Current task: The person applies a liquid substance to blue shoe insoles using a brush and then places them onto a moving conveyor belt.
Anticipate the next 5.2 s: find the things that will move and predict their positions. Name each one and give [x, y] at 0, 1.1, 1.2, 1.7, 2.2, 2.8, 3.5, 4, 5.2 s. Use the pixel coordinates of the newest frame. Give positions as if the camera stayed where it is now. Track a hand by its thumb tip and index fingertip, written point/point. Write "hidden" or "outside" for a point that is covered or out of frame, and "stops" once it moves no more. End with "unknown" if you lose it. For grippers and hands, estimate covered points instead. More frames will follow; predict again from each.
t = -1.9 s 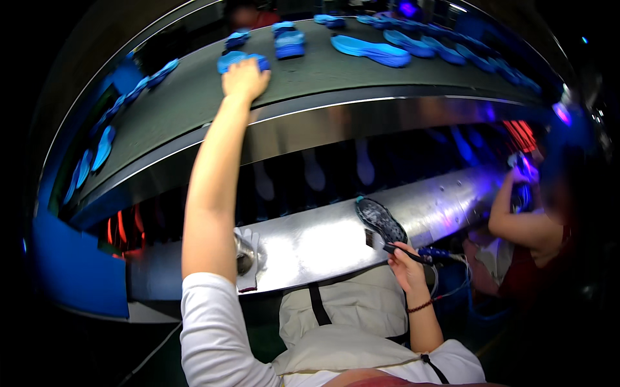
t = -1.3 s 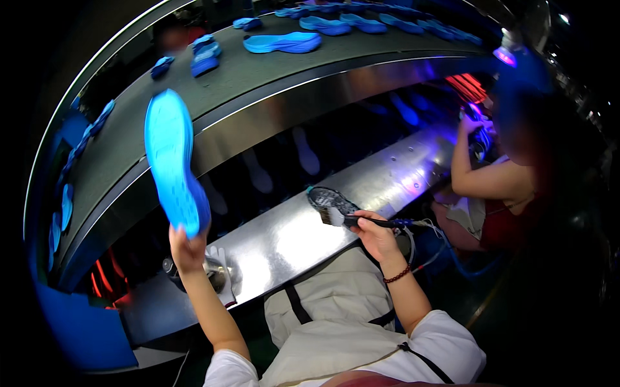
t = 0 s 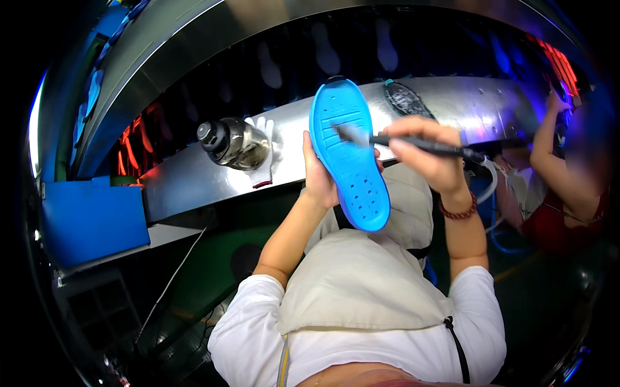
black-handled glue brush: [412, 143] [409, 182] [402, 166] [392, 165] [416, 185] [423, 153] [380, 201] [404, 167] [396, 160]
blue shoe sole: [349, 155] [301, 118] [303, 114] [339, 96] [383, 136] [356, 147] [328, 141] [313, 133] [331, 87]
left hand: [304, 133]/[368, 133] [239, 129]/[313, 92] [241, 122]/[313, 86] [291, 121]/[346, 101] [330, 125]/[361, 136] [308, 125]/[334, 135] [286, 118]/[336, 111] [258, 114]/[314, 91] [280, 103]/[322, 83]
right hand: [393, 146]/[386, 133] [406, 198]/[400, 183] [392, 181]/[388, 164] [390, 172]/[381, 160] [409, 201]/[399, 186] [416, 166]/[411, 152] [368, 200]/[362, 191] [392, 171]/[388, 160] [388, 174]/[382, 160]

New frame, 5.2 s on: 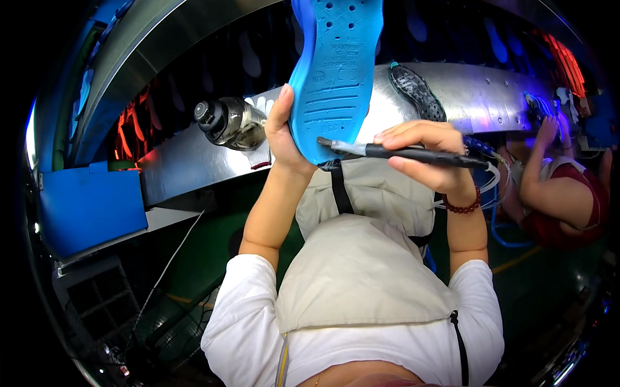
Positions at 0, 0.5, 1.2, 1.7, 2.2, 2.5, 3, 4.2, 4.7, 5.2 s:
black-handled glue brush: [402, 153] [420, 179] [406, 145] [451, 124] [447, 133] [449, 137] [440, 135] [436, 130] [442, 128] [452, 133]
blue shoe sole: [335, 73] [379, 135] [365, 124] [288, 55] [96, 66] stops
left hand: [279, 87]/[325, 66] [350, 110]/[365, 123] [331, 111]/[361, 116] [189, 107]/[234, 67] [157, 203]/[125, 289] outside [263, 381]/outside unknown
right hand: [393, 167]/[387, 152] [405, 189]/[393, 180] [401, 153]/[392, 139] [461, 128]/[452, 115] [443, 126]/[439, 120] [439, 126]/[435, 120] [438, 130]/[433, 124] [435, 129]/[431, 123] [440, 123]/[437, 119] [448, 128]/[446, 119]

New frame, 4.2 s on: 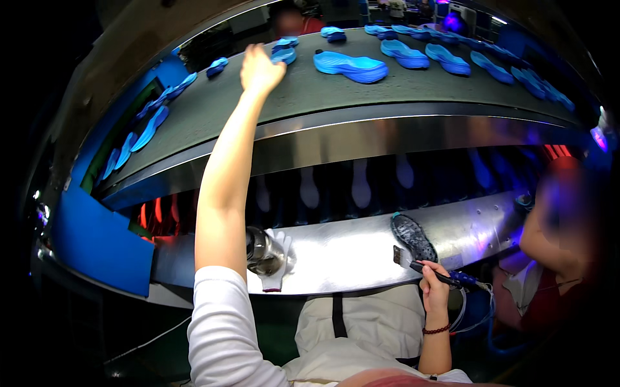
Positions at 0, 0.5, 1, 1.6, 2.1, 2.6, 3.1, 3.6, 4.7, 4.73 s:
black-handled glue brush: [426, 270] [431, 267] [440, 270] [425, 230] [429, 243] [403, 262] [395, 268] [388, 270] [396, 279] [397, 278]
blue shoe sole: [283, 55] [282, 57] [279, 105] [270, 147] [360, 265] [370, 271] [368, 273] [364, 271] [376, 276] [376, 276]
left hand: [278, 61]/[260, 44] [283, 81]/[268, 65] [278, 113]/[270, 114] [267, 181]/[279, 150] [361, 258]/[375, 255] [368, 276]/[383, 268] [366, 277]/[375, 273] [361, 275]/[369, 273] [378, 284]/[385, 277] [378, 285]/[385, 277]
right hand: [425, 269]/[422, 264] [429, 264]/[427, 261] [436, 266]/[435, 259] [433, 231]/[430, 219] [434, 244]/[430, 232] [408, 261]/[402, 249] [404, 268]/[396, 257] [397, 271]/[390, 258] [405, 279]/[396, 269] [406, 279]/[397, 268]

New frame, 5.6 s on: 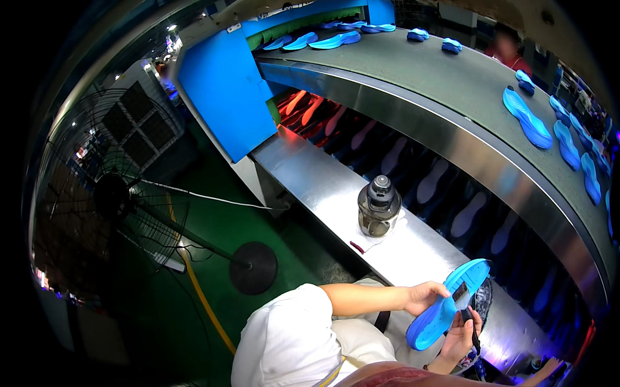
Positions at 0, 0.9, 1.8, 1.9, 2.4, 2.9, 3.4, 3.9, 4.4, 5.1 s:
black-handled glue brush: [468, 317] [479, 286] [463, 321] [462, 326] [454, 334] [470, 318] [453, 337] [468, 337] [461, 343] [461, 326]
blue shoe sole: [448, 304] [447, 291] [450, 276] [452, 266] [455, 242] [471, 243] [476, 303] [452, 303] [449, 279] [437, 269]
left hand: [447, 296]/[460, 303] [442, 252]/[467, 276] [439, 232]/[473, 266] [438, 228]/[474, 264] [433, 205]/[480, 230] [449, 211]/[485, 236] [465, 271]/[466, 288] [455, 275]/[447, 288] [439, 223]/[449, 248] [431, 221]/[464, 248]
right hand: [471, 323]/[475, 312] [474, 280]/[478, 274] [455, 316]/[461, 304] [450, 322]/[457, 311] [447, 331]/[452, 321] [469, 318]/[471, 309] [441, 337]/[446, 325] [455, 341]/[459, 330] [452, 344]/[459, 333] [442, 324]/[449, 315]

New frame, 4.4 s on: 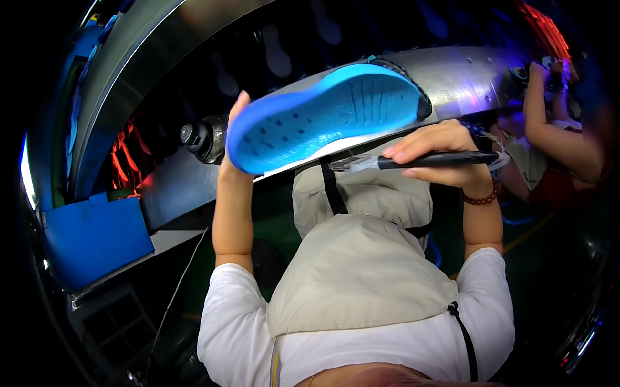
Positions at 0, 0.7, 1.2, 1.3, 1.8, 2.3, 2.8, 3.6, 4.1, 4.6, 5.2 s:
black-handled glue brush: [412, 161] [389, 146] [384, 179] [384, 148] [372, 158] [374, 161] [406, 171] [382, 110] [380, 92] [401, 88] [411, 109]
blue shoe sole: [325, 118] [306, 123] [287, 113] [281, 106] [301, 73] [314, 71] [363, 128] [355, 115] [352, 109] [331, 104] [60, 116]
left hand: [245, 101]/[289, 98] [246, 104]/[305, 78] [216, 99]/[283, 62] [213, 93]/[282, 56] [257, 96]/[302, 67] [260, 79]/[311, 60] [320, 101]/[341, 113] [338, 111]/[355, 114] [331, 107]/[346, 109] [308, 107]/[329, 100] [75, 132]/[78, 99]
right hand: [404, 171]/[396, 156] [367, 167]/[359, 153] [378, 185]/[367, 174] [387, 161]/[377, 148] [364, 165]/[358, 149] [365, 174]/[362, 162] [393, 181]/[381, 176] [354, 112]/[361, 122] [364, 81]/[367, 96] [382, 77]/[379, 74] [433, 102]/[422, 100]

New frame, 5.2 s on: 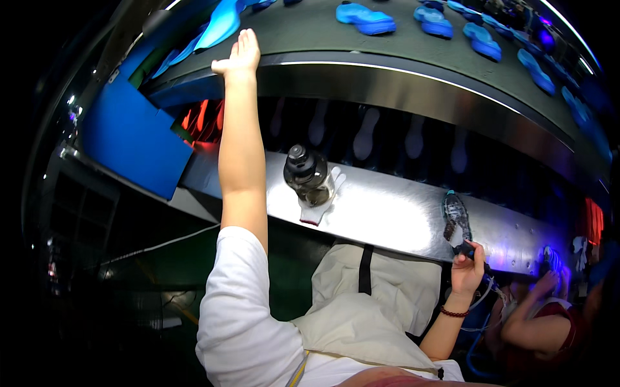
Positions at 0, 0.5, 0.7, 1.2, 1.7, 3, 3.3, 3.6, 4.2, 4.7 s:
black-handled glue brush: [463, 246] [471, 248] [469, 251] [463, 255] [441, 216] [450, 258] [449, 266] [445, 254] [436, 274] [455, 269]
blue shoe sole: [366, 18] [369, 19] [386, 37] [369, 193] [414, 232] [395, 193] [392, 186] [402, 180] [450, 225] [423, 238]
left hand: [220, 53]/[243, 32] [383, 39]/[365, 18] [383, 41]/[374, 31] [349, 186]/[387, 187] [392, 205]/[426, 218] [352, 175]/[418, 181] [350, 165]/[413, 168] [359, 157]/[423, 164] [426, 212]/[434, 218] [414, 212]/[412, 228]
right hand: [480, 248]/[474, 244] [468, 249]/[472, 236] [468, 254]/[472, 243] [463, 256]/[463, 244] [433, 213]/[433, 205] [433, 271]/[435, 258] [440, 274]/[445, 260] [444, 257]/[442, 245] [428, 279]/[426, 266] [446, 278]/[442, 268]

